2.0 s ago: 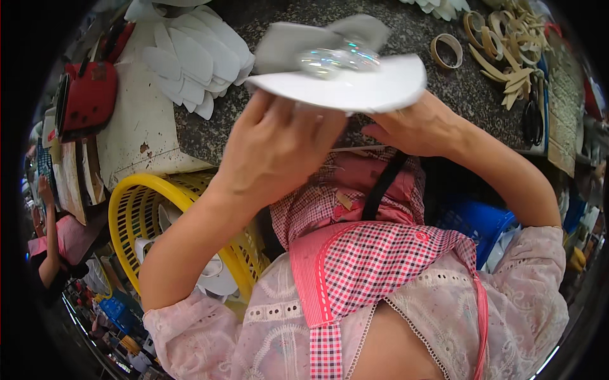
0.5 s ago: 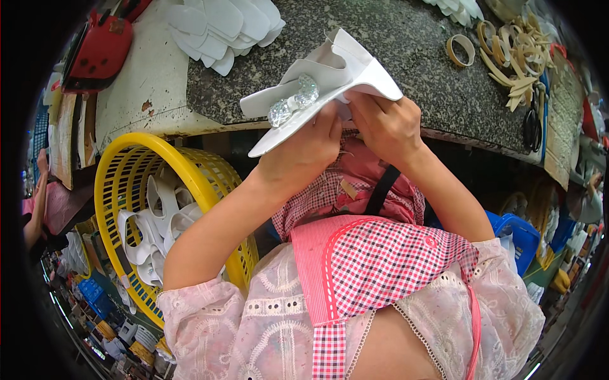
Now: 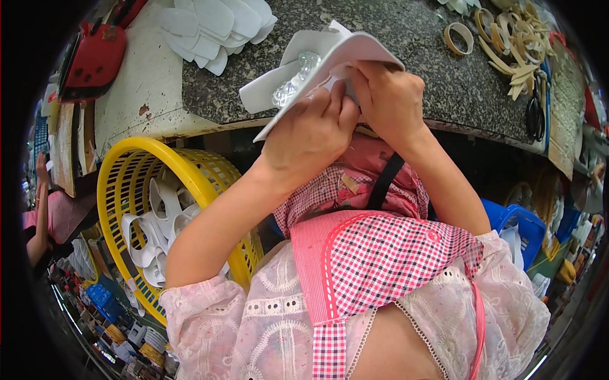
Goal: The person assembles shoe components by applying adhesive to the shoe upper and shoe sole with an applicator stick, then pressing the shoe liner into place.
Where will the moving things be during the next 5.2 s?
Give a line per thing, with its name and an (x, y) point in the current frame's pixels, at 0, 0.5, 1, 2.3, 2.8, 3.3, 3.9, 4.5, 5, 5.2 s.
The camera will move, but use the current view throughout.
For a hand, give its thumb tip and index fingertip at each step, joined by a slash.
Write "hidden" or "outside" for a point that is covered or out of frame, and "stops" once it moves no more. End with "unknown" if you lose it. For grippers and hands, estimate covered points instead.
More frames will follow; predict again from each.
white shoe upper with rhinestone bow: (316, 76) (329, 75) (322, 97) (308, 85) (306, 92) (317, 104) (326, 71) (345, 14) outside outside
left hand: (334, 116)/(343, 94) (332, 118)/(340, 105) (322, 130)/(335, 113) (304, 138)/(303, 124) (312, 129)/(332, 104) (316, 148)/(336, 118) (326, 132)/(329, 122) (361, 101)/(357, 74) (422, 42)/outside (463, 50)/outside
right hand: (351, 73)/(353, 61) (368, 101)/(355, 76) (356, 112)/(346, 90) (367, 124)/(351, 102) (364, 112)/(340, 81) (372, 125)/(347, 97) (356, 107)/(340, 87) (376, 80)/(368, 68) (431, 28)/(410, 3) (474, 36)/(438, 0)

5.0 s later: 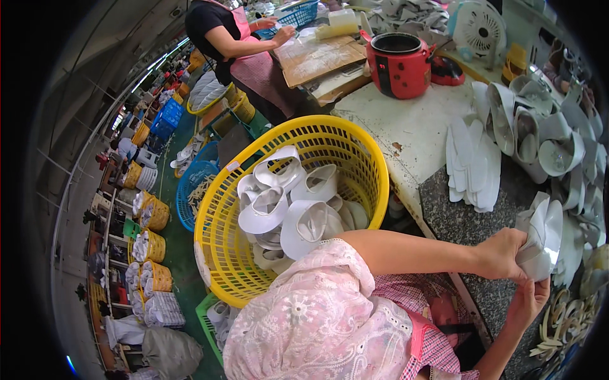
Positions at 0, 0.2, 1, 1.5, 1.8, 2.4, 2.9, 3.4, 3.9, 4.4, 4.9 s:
white shoe upper with rhinestone bow: (540, 237) (545, 258) (553, 272) (541, 254) (538, 257) (529, 230) (513, 252) (514, 253) (497, 240) (482, 250) (486, 244)
flat tan strip: hidden hidden hidden hidden hidden hidden hidden (555, 321) (518, 283) (504, 269) (492, 257)
left hand: (523, 283)/(531, 255) (530, 294)/(545, 270) (524, 309)/(547, 284) (539, 213)/(537, 226) (538, 243)/(535, 245) (500, 241)/(515, 232) (480, 253)/(492, 254) (480, 255)/(499, 251) (480, 248)/(484, 252) (460, 250)/(479, 246) (454, 252)/(477, 250)
right hand: (532, 281)/(538, 261) (542, 295)/(547, 270) (531, 324)/(559, 272) (541, 279)/(545, 262) (534, 287)/(543, 267) (535, 319)/(544, 310) (546, 318)/(549, 318) (559, 320)/(559, 319) (518, 291)/(523, 282) (504, 263)/(506, 255) (503, 256)/(502, 253)

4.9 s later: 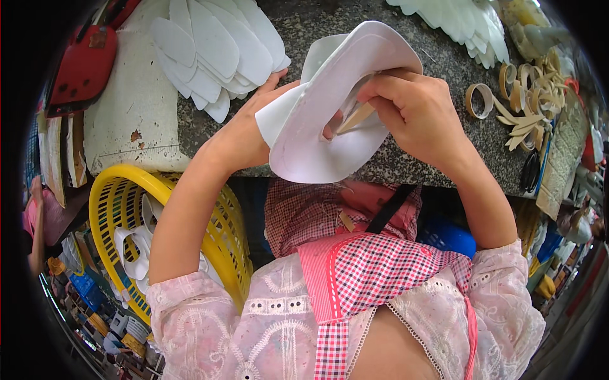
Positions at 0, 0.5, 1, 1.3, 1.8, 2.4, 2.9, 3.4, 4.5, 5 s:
white shoe upper with rhinestone bow: (333, 103) (344, 97) (348, 99) (350, 100) (357, 85) (369, 73) (367, 63) (337, 102) (351, 131) (343, 121)
flat tan strip: (357, 117) (353, 115) (353, 117) (354, 118) (361, 102) (366, 93) (370, 85) (355, 106) hidden hidden
left hand: (304, 147)/(329, 116) (320, 143)/(342, 110) (318, 146)/(343, 126) (324, 146)/(350, 120) (322, 133)/(352, 105) (316, 114)/(350, 106) (323, 99)/(347, 96) (316, 162)/(337, 146) (324, 158)/(331, 138) (327, 157)/(346, 117)
right hand: (374, 101)/(368, 97) (369, 96)/(367, 89) (371, 95)/(368, 88) (370, 95)/(367, 88) (379, 92)/(378, 84) (379, 86)/(382, 72) (386, 104)/(387, 87) (381, 112)/(375, 85) (363, 145)/(353, 130) (369, 153)/(360, 123)

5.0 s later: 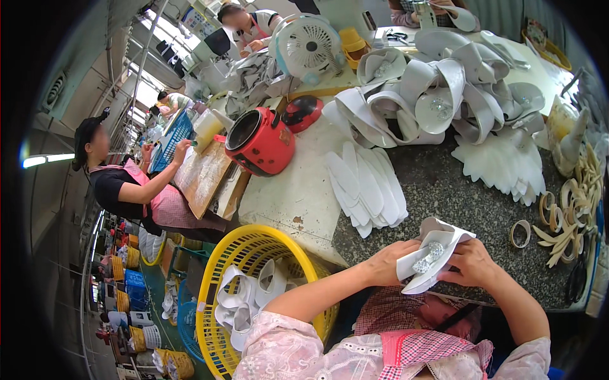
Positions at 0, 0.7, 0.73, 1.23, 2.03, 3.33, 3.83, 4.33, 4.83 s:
white shoe upper with rhinestone bow: (430, 255) (424, 255) (424, 255) (426, 253) (469, 245) (469, 248) (482, 246) (469, 225) (480, 231)
left hand: (416, 276)/(432, 252) (413, 277)/(427, 261) (414, 276)/(427, 260) (416, 271)/(430, 261) (471, 228)/(467, 222) (456, 267)/(453, 257) (454, 254)/(452, 243) (441, 251)/(441, 244) (453, 254)/(453, 243)
right hand: (442, 277)/(439, 257) (445, 271)/(443, 261) (445, 271)/(443, 262) (446, 270)/(443, 261) (482, 262)/(472, 238) (504, 242)/(483, 221) (465, 250)/(481, 232) (464, 241)/(470, 225) (463, 245)/(474, 232)

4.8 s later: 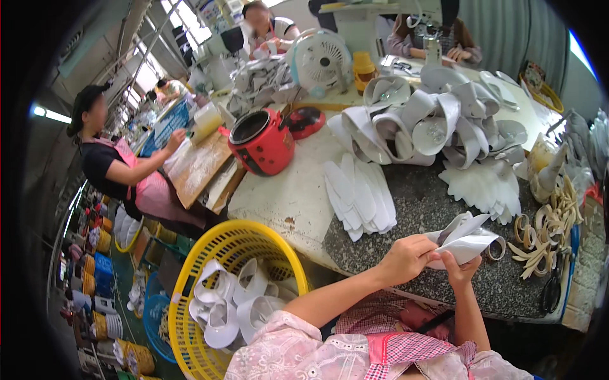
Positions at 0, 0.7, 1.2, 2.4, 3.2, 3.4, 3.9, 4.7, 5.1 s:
white shoe upper with rhinestone bow: (461, 241) (449, 235) (449, 228) (458, 235) (463, 235) (457, 233) (435, 245) (454, 243) (460, 238)
left hand: (436, 260)/(436, 250) (432, 246)/(427, 250) (422, 235)/(425, 240) (431, 266)/(428, 260) (437, 267)/(431, 262) (436, 264)/(428, 257) (435, 259)/(430, 253) (444, 262)/(447, 249) (445, 263)/(446, 251)
right hand: (444, 254)/(454, 243) (429, 282)/(440, 265) (447, 265)/(438, 262) (460, 256)/(469, 237) (460, 261)/(466, 246) (457, 255)/(462, 242) (443, 260)/(443, 246) (462, 251)/(463, 234) (467, 255)/(470, 240)

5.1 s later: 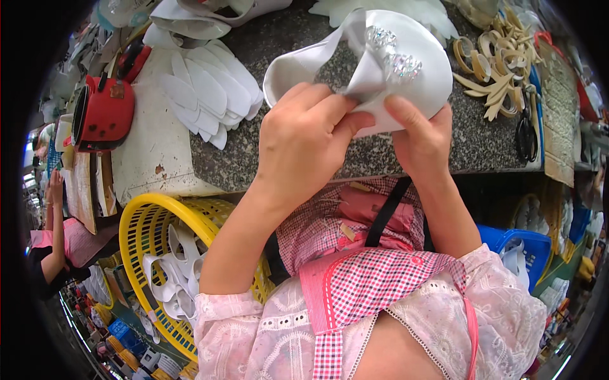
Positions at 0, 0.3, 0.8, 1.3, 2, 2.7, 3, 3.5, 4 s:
white shoe upper with rhinestone bow: (371, 70) (368, 84) (370, 79) (361, 75) (358, 99) (349, 75) (338, 86) (373, 100) (382, 108)
left hand: (361, 118)/(353, 98) (356, 117)/(342, 110) (342, 86)/(331, 89) (361, 118)/(352, 95) (351, 139)/(351, 110) (324, 132)/(331, 116) (321, 116)/(311, 89) (359, 105)/(350, 94) (376, 136)/(377, 120)
right hand: (395, 95)/(391, 69) (400, 84)/(380, 65) (388, 105)/(377, 76) (388, 99)/(384, 79) (408, 91)/(398, 70) (399, 103)/(381, 70) (382, 109)/(370, 75) (386, 125)/(380, 100) (412, 126)/(395, 94)

